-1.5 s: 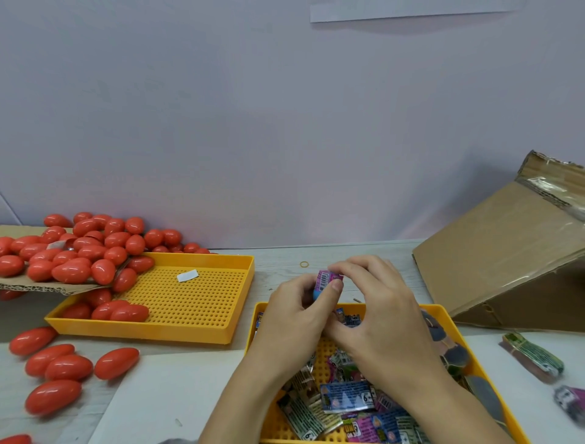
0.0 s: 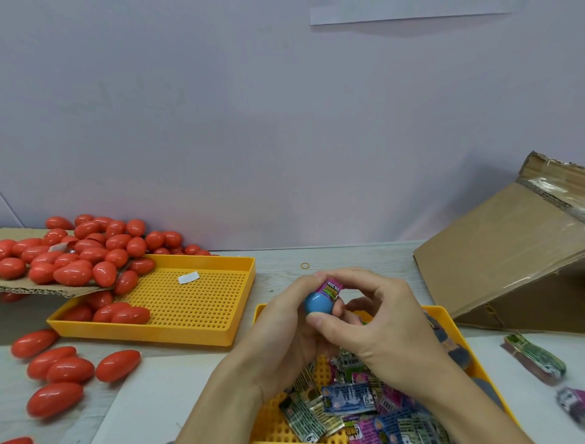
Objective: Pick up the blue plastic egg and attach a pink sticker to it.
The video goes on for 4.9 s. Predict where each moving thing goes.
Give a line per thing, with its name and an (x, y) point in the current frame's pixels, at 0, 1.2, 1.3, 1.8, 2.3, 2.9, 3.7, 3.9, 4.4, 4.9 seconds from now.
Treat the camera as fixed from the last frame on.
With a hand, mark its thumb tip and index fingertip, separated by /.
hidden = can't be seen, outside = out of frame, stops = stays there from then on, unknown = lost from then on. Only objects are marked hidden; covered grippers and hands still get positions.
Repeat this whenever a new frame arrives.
blue plastic egg: (321, 299) (338, 292) (337, 291) (337, 294) (337, 289) (338, 287) (330, 277) (328, 278) (332, 275) (330, 290)
pink sticker sleeve: (330, 288) (338, 279) (336, 280) (340, 286) (339, 291) (339, 287) (332, 276) (331, 278) (332, 280) (331, 286)
left hand: (331, 273)/(347, 300) (338, 279)/(347, 281) (332, 276)/(347, 282) (335, 272)/(356, 290) (339, 274)/(355, 291) (332, 269)/(357, 289) (327, 271)/(329, 272) (326, 275)/(324, 280) (318, 272)/(345, 274) (329, 278)/(359, 292)
right hand: (306, 320)/(311, 280) (326, 303)/(333, 274) (327, 302)/(331, 268) (327, 304)/(323, 276) (324, 304)/(321, 273) (324, 305)/(326, 268) (333, 290)/(329, 260) (333, 289)/(327, 262) (324, 295)/(334, 264) (310, 307)/(322, 269)

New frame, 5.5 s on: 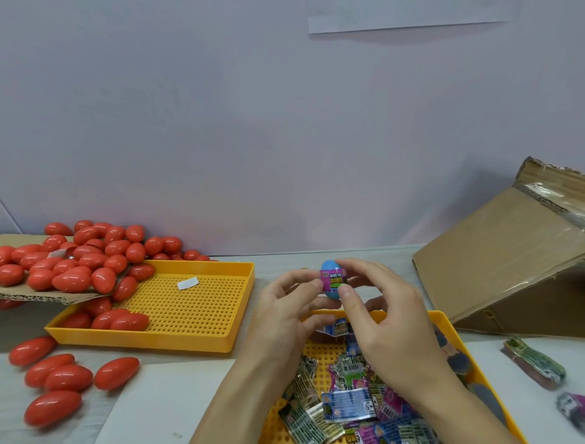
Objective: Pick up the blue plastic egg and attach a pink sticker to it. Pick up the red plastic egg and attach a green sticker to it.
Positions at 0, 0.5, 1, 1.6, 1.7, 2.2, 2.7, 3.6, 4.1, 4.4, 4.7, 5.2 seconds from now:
blue plastic egg: (332, 278) (331, 276) (343, 282) outside outside hidden hidden hidden hidden hidden hidden hidden
pink sticker sleeve: (333, 279) (332, 274) (341, 278) (579, 185) outside hidden hidden hidden hidden hidden hidden hidden
red plastic egg: hidden hidden hidden hidden hidden (203, 256) (222, 254) (250, 251) (332, 280) (281, 286) (283, 294) (302, 297)
left hand: (327, 283)/(328, 278) (321, 275)/(332, 271) (325, 268)/(330, 279) (284, 268)/(308, 274) (286, 268)/(309, 275) (294, 281)/(309, 283) (233, 255)/(236, 255) (258, 249)/(246, 245) (333, 292)/(326, 277) (290, 298)/(295, 269) (295, 283)/(303, 272) (316, 292)/(319, 277)
right hand: (338, 285)/(330, 262) (342, 281)/(347, 254) (335, 281)/(332, 285) (533, 165)/(497, 172) (418, 226)/(400, 237) (313, 341)/(309, 350) (297, 339)/(292, 349) (299, 336)/(287, 341) (323, 334)/(319, 355) (326, 328)/(315, 335) (323, 351)/(314, 349) (356, 385)/(353, 380)

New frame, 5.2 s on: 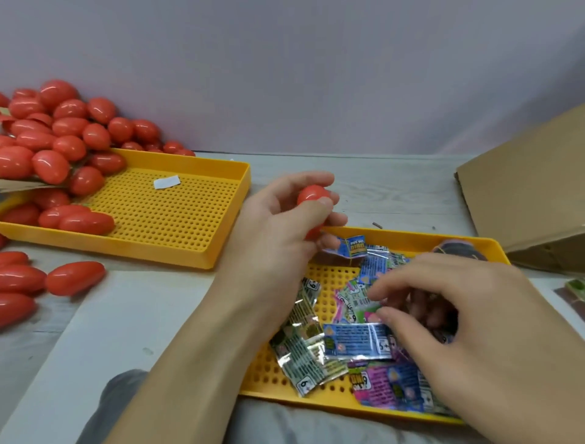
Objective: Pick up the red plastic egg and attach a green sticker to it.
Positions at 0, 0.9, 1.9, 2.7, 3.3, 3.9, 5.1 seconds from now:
red plastic egg: (314, 205) (345, 209) (351, 210) (364, 247) (357, 238) (363, 241) (347, 230)
green sticker sleeve: (359, 301) (359, 301) (370, 308) (407, 248) (408, 244) (406, 251) (388, 240)
left hand: (330, 202)/(338, 181) (356, 204)/(356, 190) (362, 206)/(360, 192) (428, 238)/(410, 258) (401, 240)/(396, 251) (400, 251)/(410, 240) (378, 233)/(391, 228)
right hand: (371, 322)/(369, 317) (322, 353)/(345, 320) (337, 317)/(365, 308) (393, 254)/(405, 217) (409, 241)/(435, 198) (404, 235)/(426, 200) (414, 260)/(410, 189)

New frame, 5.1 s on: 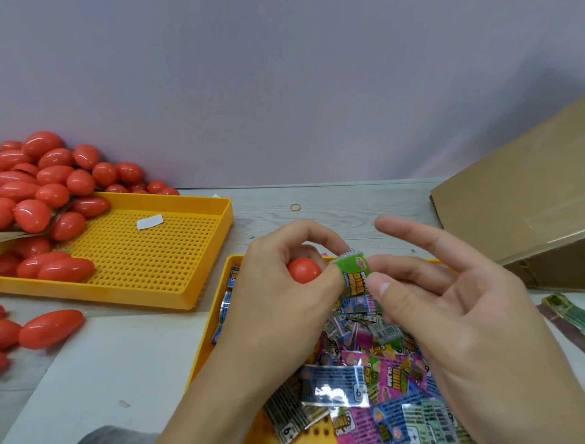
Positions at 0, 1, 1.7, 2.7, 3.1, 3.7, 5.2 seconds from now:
red plastic egg: (303, 271) (295, 265) (324, 262) (338, 251) (326, 253) (307, 250) (349, 259)
green sticker sleeve: (353, 274) (351, 277) (419, 244) (414, 248) (411, 248) (409, 248) (382, 247)
left hand: (350, 264)/(360, 259) (348, 267)/(355, 248) (328, 277)/(347, 239) (395, 264)/(326, 232) (370, 274)/(347, 242) (309, 219)/(344, 243) (383, 272)/(376, 237)
right hand: (376, 294)/(369, 222) (400, 295)/(346, 260) (436, 242)/(417, 224) (459, 244)/(417, 217) (456, 250)/(413, 219) (454, 248)/(410, 218) (365, 250)/(384, 238)

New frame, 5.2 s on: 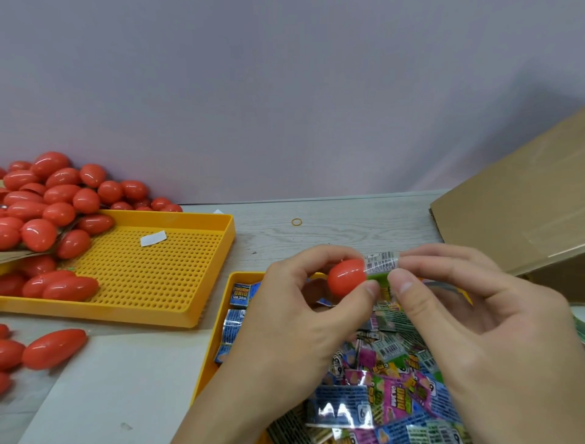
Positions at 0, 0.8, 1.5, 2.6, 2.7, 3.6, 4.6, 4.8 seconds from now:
red plastic egg: (350, 277) (366, 289) (364, 292) (363, 283) (357, 284) (367, 291) (365, 300) (366, 299)
green sticker sleeve: (381, 267) (392, 283) (382, 286) (378, 273) (371, 272) (373, 278) (371, 287) (373, 287)
left hand: (383, 290)/(376, 255) (406, 320)/(393, 257) (402, 325)/(381, 278) (396, 304)/(384, 272) (397, 295)/(376, 275) (359, 256)/(396, 291) (380, 256)/(399, 312) (365, 254)/(397, 318)
right hand: (365, 272)/(383, 258) (405, 284)/(391, 255) (398, 290)/(383, 262) (355, 302)/(371, 264) (354, 308)/(363, 266) (341, 321)/(349, 258) (338, 349)/(342, 269) (339, 339)/(344, 270)

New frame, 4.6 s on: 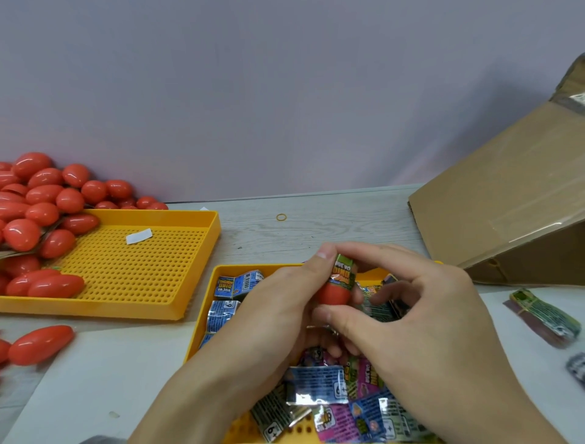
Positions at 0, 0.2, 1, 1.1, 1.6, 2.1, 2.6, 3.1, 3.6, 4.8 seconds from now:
red plastic egg: (336, 284) (337, 283) (341, 280) (341, 280) (347, 277) (342, 267) (338, 275) (337, 275) (353, 271) (348, 272)
green sticker sleeve: (342, 272) (344, 272) (345, 271) (344, 271) (341, 259) (343, 262) (341, 273) (338, 268) (354, 273) (351, 271)
left hand: (350, 243)/(370, 295) (336, 242)/(367, 300) (325, 246)/(357, 285) (329, 244)/(363, 288) (344, 257)/(362, 274) (320, 250)/(353, 270) (328, 251)/(356, 277) (317, 244)/(345, 277) (346, 263)/(367, 295) unknown
right hand: (312, 329)/(315, 256) (313, 320)/(317, 257) (315, 312)/(323, 250) (316, 308)/(326, 251) (329, 298)/(332, 242) (315, 305)/(328, 235) (309, 314)/(325, 250) (302, 315)/(320, 245) (336, 300)/(335, 250) (320, 309)/(344, 220)

